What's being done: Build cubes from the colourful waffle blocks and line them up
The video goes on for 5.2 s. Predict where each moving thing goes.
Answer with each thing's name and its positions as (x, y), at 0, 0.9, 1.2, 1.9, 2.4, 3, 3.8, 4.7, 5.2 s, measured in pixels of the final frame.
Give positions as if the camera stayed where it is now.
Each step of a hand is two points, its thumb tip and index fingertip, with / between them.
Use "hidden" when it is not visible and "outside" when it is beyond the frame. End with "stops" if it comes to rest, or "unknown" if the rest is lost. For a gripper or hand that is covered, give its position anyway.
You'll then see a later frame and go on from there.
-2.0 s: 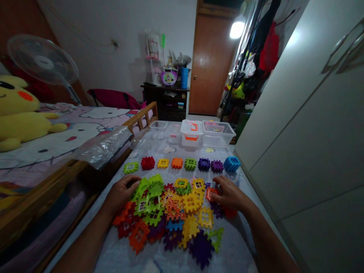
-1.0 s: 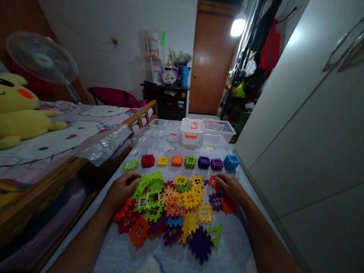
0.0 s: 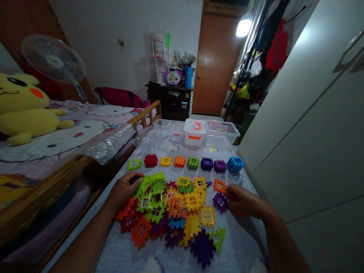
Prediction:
orange window waffle tile: (220, 186) (220, 186) (220, 186) (219, 187) (219, 186) (222, 186) (222, 186) (178, 161) hidden
solid orange waffle tile: (235, 206) (232, 186) (223, 183) (220, 183) (220, 183) (223, 183) (223, 183) (179, 159) (179, 160)
right hand: (233, 205)/(230, 201) (229, 192)/(227, 182) (220, 189)/(219, 177) (220, 189)/(216, 175) (219, 188)/(217, 174) (222, 189)/(222, 175) (222, 189)/(222, 179) (176, 166)/(181, 157) (178, 166)/(180, 154)

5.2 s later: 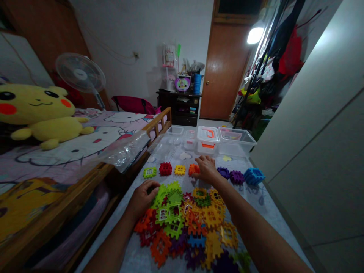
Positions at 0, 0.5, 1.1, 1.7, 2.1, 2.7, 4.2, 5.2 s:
yellow window waffle tile: (213, 217) (213, 217) (213, 217) (214, 215) (235, 198) (240, 201) stops
yellow window waffle tile: (221, 210) (221, 210) (221, 210) (221, 210) (221, 210) (223, 210) (235, 198) (237, 196)
right hand: (193, 175)/(195, 163) (239, 200)/(232, 194) (230, 212)/(222, 197) (216, 225)/(213, 208) (233, 203)/(232, 192) (227, 214)/(225, 213) (233, 204)/(232, 193) (234, 202)/(234, 191)

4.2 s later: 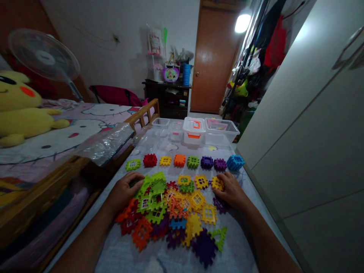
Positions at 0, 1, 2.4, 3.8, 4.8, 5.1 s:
yellow window waffle tile: (217, 187) (218, 184) (163, 161) hidden hidden hidden
yellow window waffle tile: (217, 183) (219, 181) (165, 159) stops
yellow window waffle tile: (201, 182) (201, 182) hidden (213, 177) hidden hidden
right hand: (215, 188)/(215, 179) (217, 187)/(217, 177) (163, 161)/(168, 151) (215, 176)/(215, 172) (204, 191)/(204, 185) (200, 187)/(202, 184)

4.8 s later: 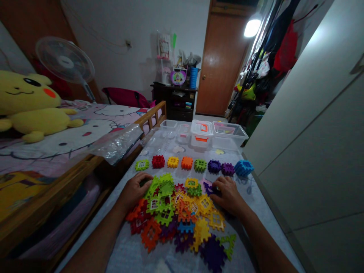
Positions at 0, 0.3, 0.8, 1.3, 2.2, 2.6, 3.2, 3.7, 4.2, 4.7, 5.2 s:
yellow window waffle tile: hidden hidden (226, 189) (226, 189) (226, 189) (226, 189) (226, 189) (226, 190) (224, 189) (184, 168) (170, 161)
yellow open-frame waffle tile: (192, 183) (192, 183) (191, 183) (193, 187) (208, 188) (208, 187) (221, 180) (225, 187) (224, 186) (185, 164) (171, 159)
right hand: (212, 196)/(212, 190) (208, 191)/(210, 188) (196, 190)/(193, 189) (198, 193)/(198, 196) (207, 191)/(210, 185) (207, 192)/(210, 189) (219, 185)/(222, 178) (223, 193)/(228, 186) (224, 190)/(227, 185) (186, 174)/(186, 163) (170, 165)/(174, 158)

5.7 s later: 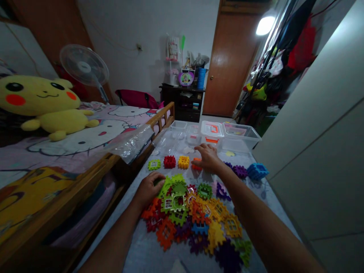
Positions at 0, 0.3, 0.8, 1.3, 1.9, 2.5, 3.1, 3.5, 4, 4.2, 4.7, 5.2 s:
yellow window waffle tile: (219, 209) (219, 209) (219, 208) (233, 189) (235, 193) (238, 195) stops
yellow window waffle tile: hidden hidden hidden hidden hidden (192, 205) (193, 205) (206, 191) (210, 191) (209, 192) (239, 188) (234, 192)
orange triangular waffle tile: (197, 212) (197, 212) (197, 212) (197, 212) (197, 212) (199, 210) hidden hidden hidden hidden (216, 197) (216, 197)
right hand: (193, 163)/(195, 150) (227, 190)/(222, 181) (226, 211)/(220, 203) (240, 191)/(237, 191) (236, 198)/(234, 192) (206, 216)/(201, 206) (194, 225)/(194, 205) (211, 196)/(206, 197) (212, 196)/(212, 185) (209, 200)/(210, 189) (243, 196)/(235, 182) (238, 200)/(232, 189)

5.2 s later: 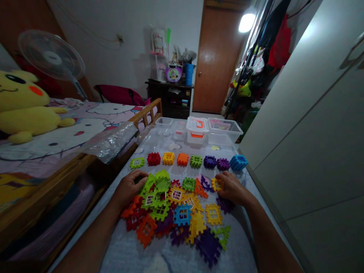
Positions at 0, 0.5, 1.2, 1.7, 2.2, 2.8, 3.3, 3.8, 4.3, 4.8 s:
yellow window waffle tile: (217, 187) (219, 177) (163, 155) (164, 157) hidden hidden hidden hidden hidden hidden
yellow window waffle tile: (217, 184) (220, 175) (166, 154) stops
orange triangular waffle tile: (200, 190) (200, 190) (200, 190) (200, 190) (200, 190) (202, 187) (205, 203) (208, 199) stops
green window waffle tile: (189, 184) (189, 184) (189, 184) (189, 184) (189, 184) (189, 184) (189, 184) (197, 180) (214, 176) (212, 182)
right hand: (221, 191)/(215, 181) (219, 181)/(218, 172) (167, 160)/(169, 152) (166, 163)/(170, 154) (189, 165)/(187, 154) (202, 190)/(196, 181) (207, 193)/(200, 188) (201, 183)/(196, 179) (216, 176)/(216, 172) (215, 179)/(213, 173)

